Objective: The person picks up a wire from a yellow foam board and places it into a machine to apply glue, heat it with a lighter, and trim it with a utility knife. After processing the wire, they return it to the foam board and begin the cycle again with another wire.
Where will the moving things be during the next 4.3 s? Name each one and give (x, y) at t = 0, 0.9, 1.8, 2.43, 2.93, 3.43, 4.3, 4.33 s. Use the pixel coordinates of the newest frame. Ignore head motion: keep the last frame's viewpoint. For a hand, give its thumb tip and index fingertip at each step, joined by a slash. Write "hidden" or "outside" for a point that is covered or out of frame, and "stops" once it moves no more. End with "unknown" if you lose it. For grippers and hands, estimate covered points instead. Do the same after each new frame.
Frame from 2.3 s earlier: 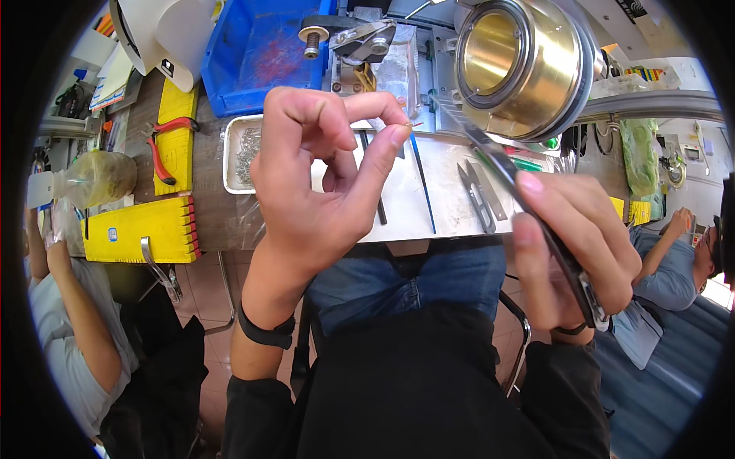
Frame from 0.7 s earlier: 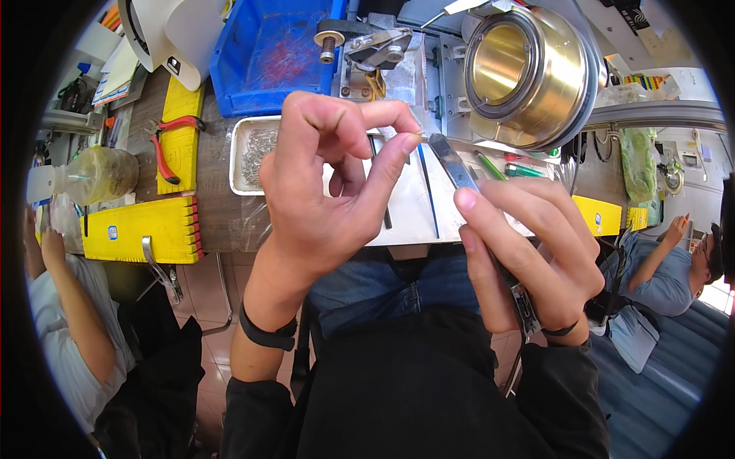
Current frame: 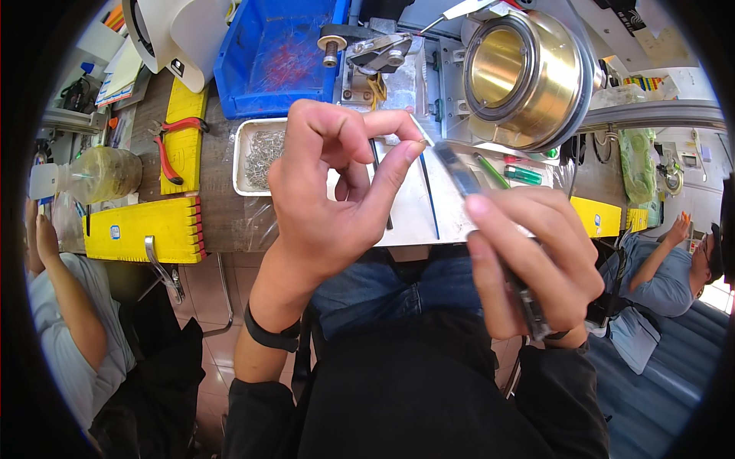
black utility knife: (491, 235) (455, 212) stops
small copper wire piece: (425, 142) (415, 82) hidden hidden hidden hidden hidden hidden
thin copper-colored stick: hidden (456, 144) hidden hidden hidden hidden (529, 211) (529, 211)
left hand: (404, 151)/(355, 143) (398, 83)/(358, 79) (483, 28)/(478, 14) (569, 184)/(591, 148) (576, 227)/(602, 202) (615, 222)/(664, 197) (638, 240)/(692, 216) (640, 229)/(695, 204)
right hand: (485, 233)/(487, 199) (513, 191)/(506, 162) (566, 108)/(563, 98) (673, 187)/(667, 171) (693, 197)/(691, 181) unknown

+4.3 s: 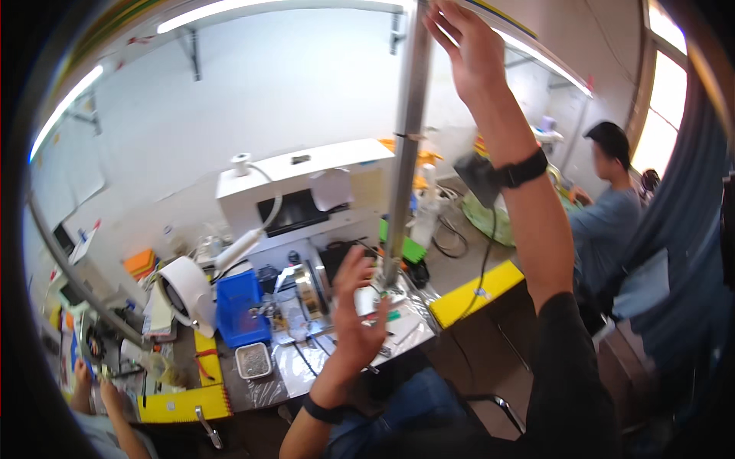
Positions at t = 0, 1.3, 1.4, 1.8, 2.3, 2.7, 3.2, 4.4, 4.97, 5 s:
left hand: (382, 297)/(369, 264) (424, 358)/(432, 354) (426, 360)/(432, 358) (426, 357)/(432, 359) (428, 358)/(433, 360) (424, 357)/(428, 354) (424, 368)/(423, 359) (407, 368)/(410, 361) (413, 366)/(417, 360) (413, 366)/(417, 360)
right hand: (444, 8)/(434, 6) (441, 365)/(433, 371) (443, 367)/(435, 372) (445, 370)/(437, 374) (443, 370)/(437, 366) (444, 360)/(439, 358) (440, 370)/(435, 370) (445, 354)/(442, 353) (434, 362)/(431, 358) (434, 362)/(431, 358)

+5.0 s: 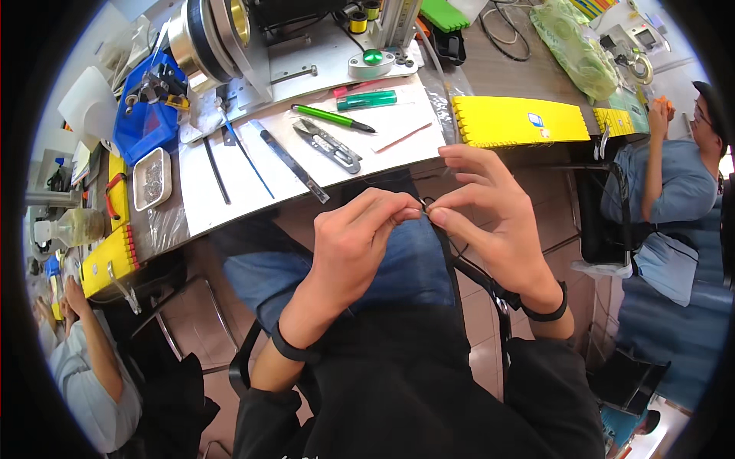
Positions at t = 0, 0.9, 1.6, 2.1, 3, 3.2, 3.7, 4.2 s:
small copper wire piece: (425, 209) (429, 213) (418, 215) (414, 215) (528, 152) (518, 151) (513, 146) (510, 148)
left hand: (398, 207)/(408, 199) (413, 217)/(422, 189) (409, 207)/(421, 199) (402, 202)/(423, 202) (490, 129)/(488, 123) (523, 128)/(514, 115) (516, 134)/(503, 124) (511, 137)/(500, 128)
right hand: (440, 218)/(438, 207) (442, 224)/(437, 214) (430, 229)/(422, 217) (434, 230)/(424, 215) (535, 165)/(525, 162) (528, 157)/(519, 154) (520, 149)/(511, 147) (515, 151)/(507, 151)

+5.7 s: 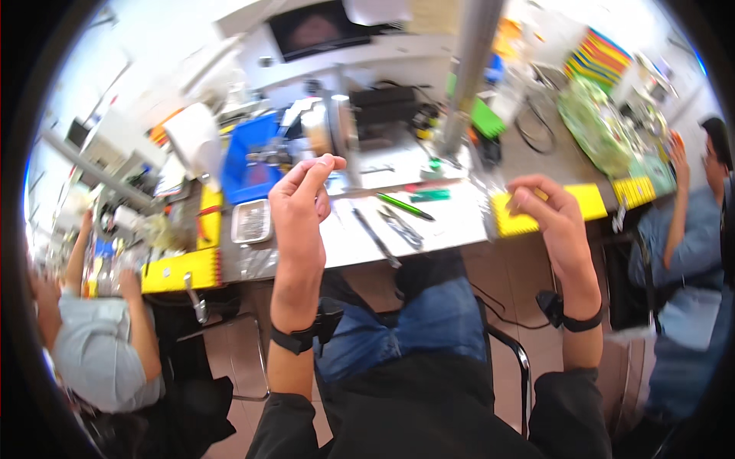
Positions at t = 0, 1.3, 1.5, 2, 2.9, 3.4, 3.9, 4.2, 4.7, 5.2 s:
left hand: (324, 161)/(338, 164) (273, 182)/(268, 177) (221, 123)/(234, 116) (300, 69)/(329, 89) (307, 70)/(321, 80) (244, 188)/(242, 181) (253, 231)/(252, 231) (269, 214)/(270, 211) (266, 209)/(267, 206) (266, 193)/(266, 194)
right hand: (519, 194)/(508, 189) (295, 172)/(291, 177) (294, 171)/(293, 178) (290, 168)/(289, 174) (290, 161)/(289, 167) (294, 165)/(294, 171) (291, 170)/(291, 171) (323, 159)/(320, 160) (318, 153)/(317, 157) (303, 175)/(300, 176)

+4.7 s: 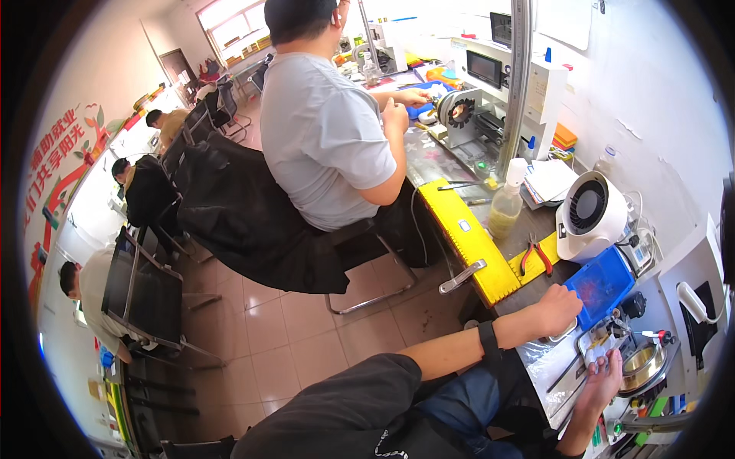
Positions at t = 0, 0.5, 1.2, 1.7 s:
left hand: (563, 318)/(565, 316) (588, 332)/(586, 330) (597, 343)/(595, 339) (601, 351)/(600, 346)
right hand: (618, 352)/(614, 350) (604, 352)/(601, 347) (601, 350)/(597, 341) (609, 354)/(602, 350)

